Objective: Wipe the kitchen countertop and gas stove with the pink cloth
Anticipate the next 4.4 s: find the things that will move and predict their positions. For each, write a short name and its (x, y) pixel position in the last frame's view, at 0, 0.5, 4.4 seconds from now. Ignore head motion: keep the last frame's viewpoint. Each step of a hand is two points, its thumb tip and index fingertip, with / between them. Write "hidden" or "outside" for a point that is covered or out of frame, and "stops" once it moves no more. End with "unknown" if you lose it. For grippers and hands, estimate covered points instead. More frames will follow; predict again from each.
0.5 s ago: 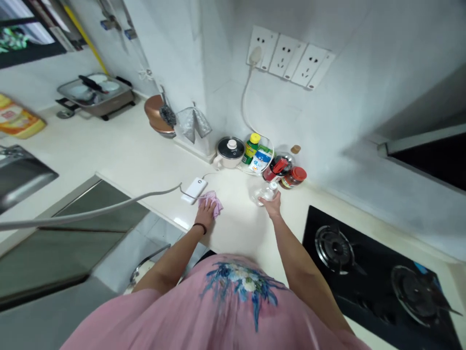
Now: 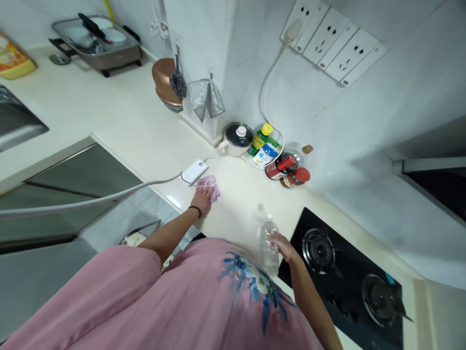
pink cloth: (208, 188) (208, 188) (265, 223)
clear plastic bottle with white cap: (268, 241) (262, 245) (292, 251)
left hand: (208, 199)/(214, 189) (208, 200)/(213, 188) (262, 239)/(268, 231)
right hand: (268, 236)/(267, 232) (261, 238)/(260, 241) (275, 304)/(287, 309)

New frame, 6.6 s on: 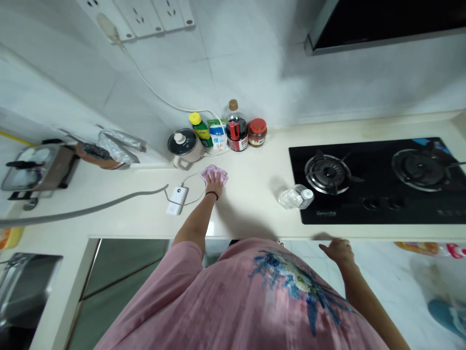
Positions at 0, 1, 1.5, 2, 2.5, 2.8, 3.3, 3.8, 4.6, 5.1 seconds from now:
pink cloth: (215, 176) (253, 212) (261, 187) (264, 200) (264, 213) (265, 208) (284, 192) (275, 151) (275, 200) (269, 196)
clear plastic bottle with white cap: (295, 197) (295, 197) (295, 197) (295, 197) (295, 198) (302, 201) (334, 233) (338, 247) (326, 209) (325, 208)
left hand: (221, 183)/(218, 173) (259, 225)/(258, 211) (266, 199)/(266, 188) (264, 215)/(270, 203) (263, 229)/(271, 217) (265, 223)/(272, 211) (283, 204)/(291, 195) (289, 165)/(289, 159) (274, 214)/(281, 205) unknown

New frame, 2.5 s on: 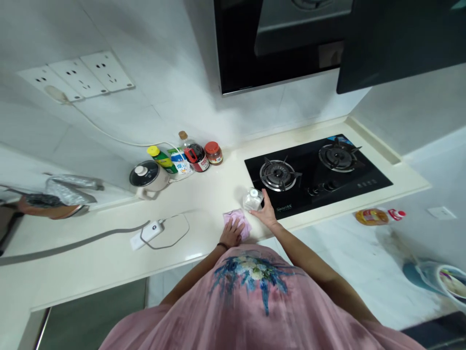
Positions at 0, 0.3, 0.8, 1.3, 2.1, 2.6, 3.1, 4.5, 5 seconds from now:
pink cloth: (237, 223) (236, 218) (249, 199) (233, 165) (243, 208) (238, 206) (232, 204) (220, 223) (219, 222)
clear plastic bottle with white cap: (253, 200) (258, 202) (289, 223) (294, 233) (279, 203) (279, 203) (279, 202) (277, 200) (259, 225)
left hand: (238, 239)/(243, 225) (238, 233)/(243, 219) (251, 210)/(255, 200) (248, 175)/(247, 169) (245, 222)/(249, 212) unknown
right hand: (249, 209)/(261, 191) (254, 209)/(265, 196) (283, 228)/(298, 220) (289, 240)/(305, 230) (273, 209)/(288, 199) (272, 208)/(289, 198) (280, 225)/(294, 212) (273, 205)/(282, 194) (249, 220)/(254, 221)

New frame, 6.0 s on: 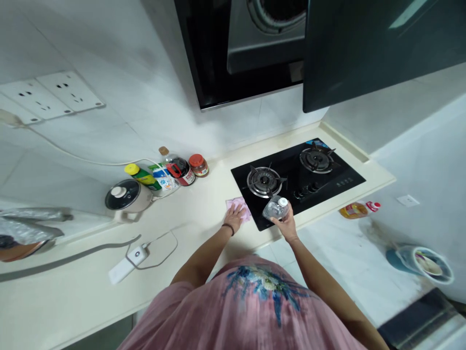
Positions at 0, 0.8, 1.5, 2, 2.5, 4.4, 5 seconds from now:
pink cloth: (237, 209) (228, 194) (208, 202) (227, 238) (277, 233) (285, 206) (261, 221)
left hand: (241, 220)/(245, 209) (235, 206)/(241, 198) (214, 212)/(216, 204) (231, 254)/(236, 243) (271, 245)/(283, 240) (289, 217)/(293, 211) (259, 233)/(266, 223)
right hand: (271, 218)/(285, 201) (288, 253)/(292, 246) (282, 252)/(283, 246) (287, 261)/(285, 256) (302, 278)/(302, 274) (314, 297)/(312, 292) (302, 275)/(300, 270)

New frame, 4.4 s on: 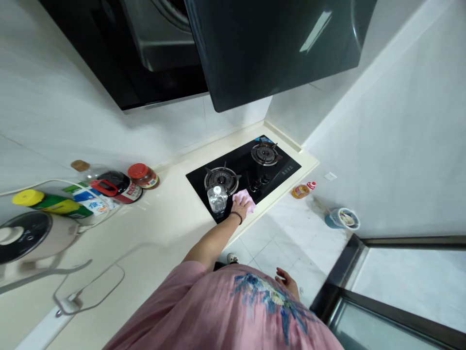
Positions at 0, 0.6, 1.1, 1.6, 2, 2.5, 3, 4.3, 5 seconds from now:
pink cloth: (244, 201) (224, 221) (245, 188) (236, 207) (212, 222) (205, 221) (216, 207) (195, 198) (180, 182)
clear plastic bottle with white cap: (218, 198) (218, 198) (218, 198) (218, 198) (218, 198) (202, 206) (229, 204) (227, 204) (229, 199)
left hand: (249, 210)/(251, 204) (223, 234)/(230, 222) (253, 196)/(254, 188) (236, 219)/(241, 207) (210, 234)/(216, 221) (206, 232)/(211, 221) (216, 217)/(222, 207) (200, 207)/(200, 194) (189, 190)/(185, 180)
right hand: (276, 277)/(275, 272) (265, 261)/(263, 257) (283, 278)/(283, 274) (276, 266)/(275, 263) (250, 242)/(254, 230) (215, 209)/(216, 188) (237, 209)/(247, 194) (233, 212)/(242, 197) (231, 216)/(240, 198)

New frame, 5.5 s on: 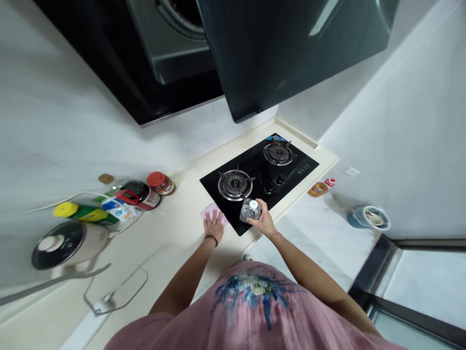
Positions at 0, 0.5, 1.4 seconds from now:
pink cloth: (213, 216) (212, 238) (217, 248)
left hand: (220, 227)/(221, 213) (220, 251)/(219, 235) (225, 261)/(223, 244)

